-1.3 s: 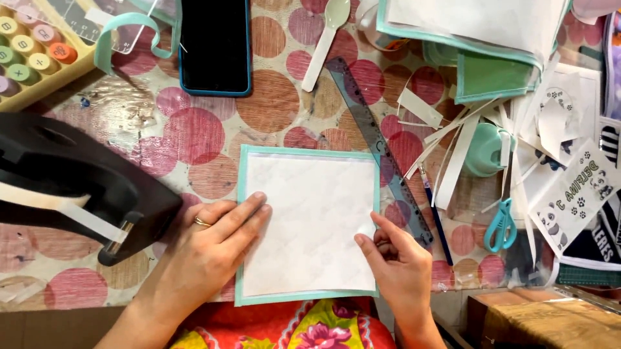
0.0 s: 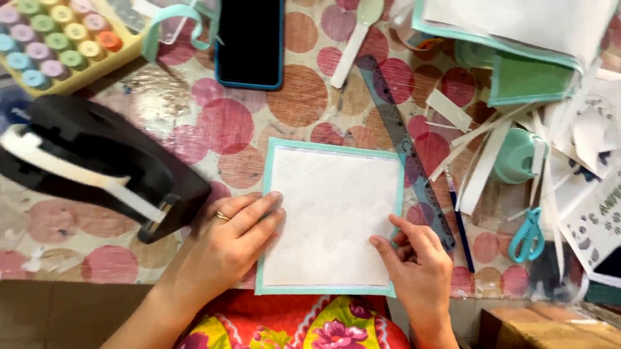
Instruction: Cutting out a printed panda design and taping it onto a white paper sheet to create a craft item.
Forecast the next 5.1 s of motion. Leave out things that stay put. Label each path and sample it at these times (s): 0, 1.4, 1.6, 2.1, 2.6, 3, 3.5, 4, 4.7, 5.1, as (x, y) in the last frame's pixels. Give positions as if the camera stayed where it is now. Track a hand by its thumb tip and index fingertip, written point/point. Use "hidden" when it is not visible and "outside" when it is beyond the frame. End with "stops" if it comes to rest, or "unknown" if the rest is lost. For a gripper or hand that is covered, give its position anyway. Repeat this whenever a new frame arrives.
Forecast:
left hand: (271, 234)/(281, 213) (283, 251)/(292, 209) (285, 245)/(291, 204) (296, 236)/(300, 185) (299, 229)/(303, 177) stops
right hand: (378, 239)/(392, 218) (359, 262)/(373, 226) (359, 261)/(374, 226) (358, 262)/(375, 227) (357, 260)/(377, 227) (393, 254)/(423, 238) (379, 261)/(394, 239) (382, 257)/(399, 233) (387, 257)/(402, 235) (387, 257)/(401, 237)

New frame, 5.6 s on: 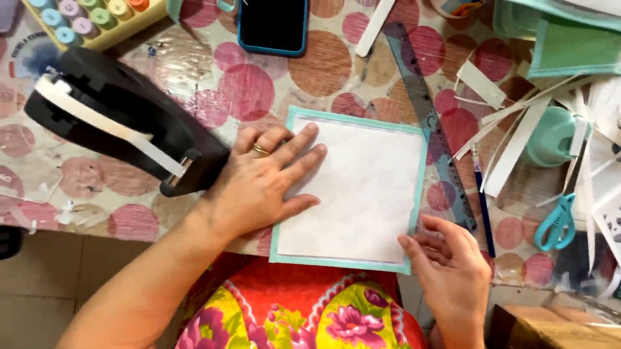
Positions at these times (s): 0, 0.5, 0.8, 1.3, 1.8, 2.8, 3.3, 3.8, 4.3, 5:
left hand: (319, 201)/(322, 146) (316, 200)/(323, 145) (317, 199)/(323, 144) (318, 201)/(322, 146) (318, 200)/(322, 148) (318, 199)/(322, 148) (317, 198)/(323, 148) (318, 194)/(324, 147) (316, 195)/(323, 146) (317, 199)/(324, 169)
right hand: (405, 241)/(424, 219) (403, 237)/(424, 218) (398, 233)/(418, 224) (398, 236)/(416, 226) (398, 236)/(415, 226) (399, 236)/(412, 229) (398, 235)/(412, 229) (396, 234)/(409, 227) (396, 234)/(409, 225) (396, 234)/(405, 214)

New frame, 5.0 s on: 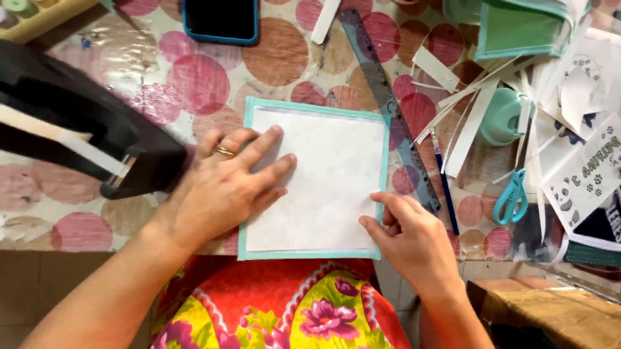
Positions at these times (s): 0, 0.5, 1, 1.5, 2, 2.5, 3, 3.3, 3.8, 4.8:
left hand: (284, 192)/(289, 161) (285, 212)/(291, 158) (284, 210)/(290, 157) stops
right hand: (366, 221)/(373, 200) (371, 222)/(379, 198) (376, 218)/(388, 196) (370, 218)/(387, 208) (370, 219)/(382, 214) (369, 220)/(381, 216) (370, 220)/(380, 218) (370, 220)/(379, 216) (370, 219)/(378, 214) (347, 195)/(364, 146)

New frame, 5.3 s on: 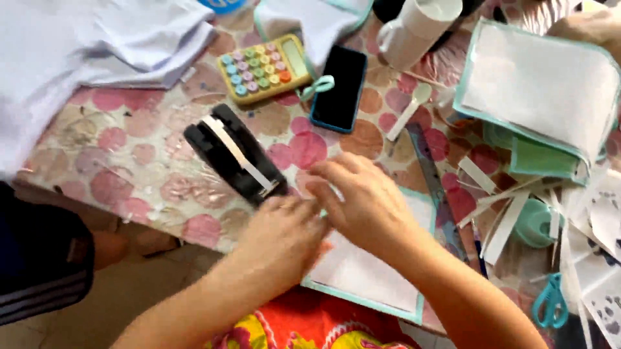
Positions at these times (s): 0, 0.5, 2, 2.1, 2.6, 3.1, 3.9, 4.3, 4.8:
left hand: (322, 240)/(322, 220) (244, 154)/(232, 123) (350, 227)/(357, 206) (351, 228)/(358, 205) (357, 236)/(358, 207) (240, 138)/(231, 117) (335, 232)/(339, 210) (401, 248)/(412, 224) (403, 246)/(412, 219)
right hand: (313, 184)/(310, 170) (265, 189)/(267, 196) (348, 173)/(353, 176) (347, 173)/(354, 176) (319, 157)/(320, 148) (264, 179)/(263, 186) (416, 186)/(409, 171) (430, 196)/(432, 193) (418, 193)/(424, 192)

